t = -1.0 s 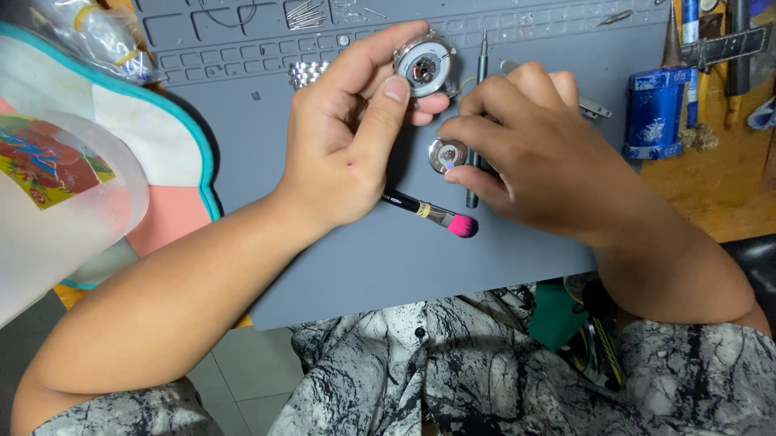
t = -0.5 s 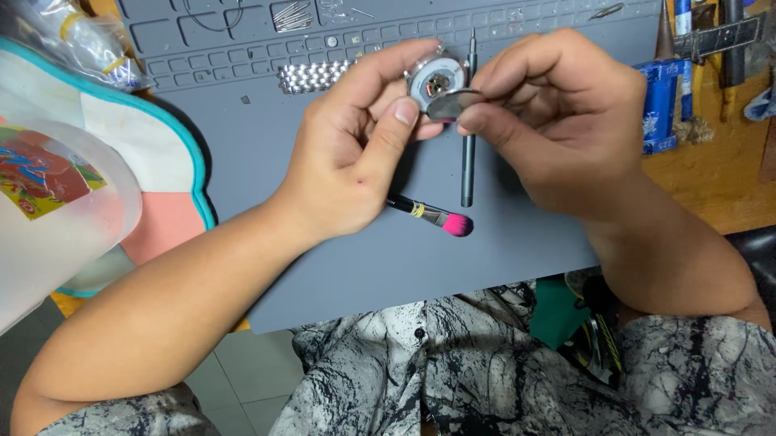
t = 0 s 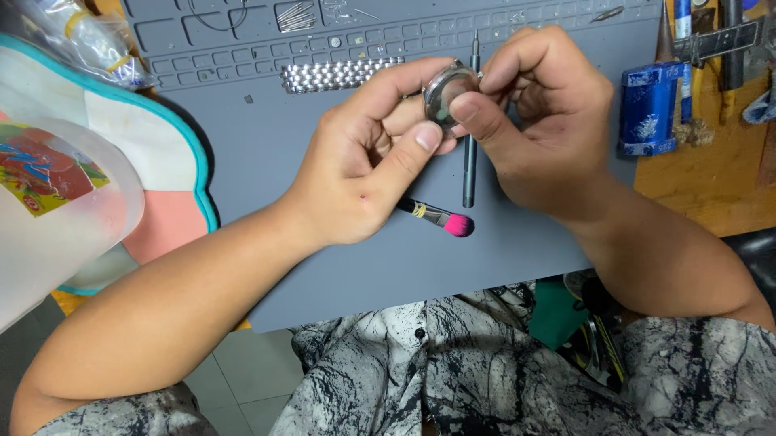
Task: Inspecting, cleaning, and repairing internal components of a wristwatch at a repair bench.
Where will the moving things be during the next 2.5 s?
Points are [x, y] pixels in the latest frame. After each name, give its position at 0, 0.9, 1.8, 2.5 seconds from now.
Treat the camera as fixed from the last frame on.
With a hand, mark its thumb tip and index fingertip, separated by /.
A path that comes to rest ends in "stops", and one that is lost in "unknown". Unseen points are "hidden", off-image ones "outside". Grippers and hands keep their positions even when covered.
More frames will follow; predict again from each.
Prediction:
steel wristwatch case: [447, 93] [449, 103] [430, 94] [409, 74]
round metal watch case back: [452, 98] [449, 110] [427, 101] [405, 79]
dark gray precision screwdriver: [472, 127] [472, 127] [472, 127] [481, 106]
left hand: [433, 137]/[447, 68] [436, 133]/[450, 96] [430, 118]/[442, 84] [408, 97]/[415, 64]
right hand: [458, 107]/[490, 86] [452, 134]/[468, 104] [484, 92]/[479, 72] [480, 145]/[482, 134]

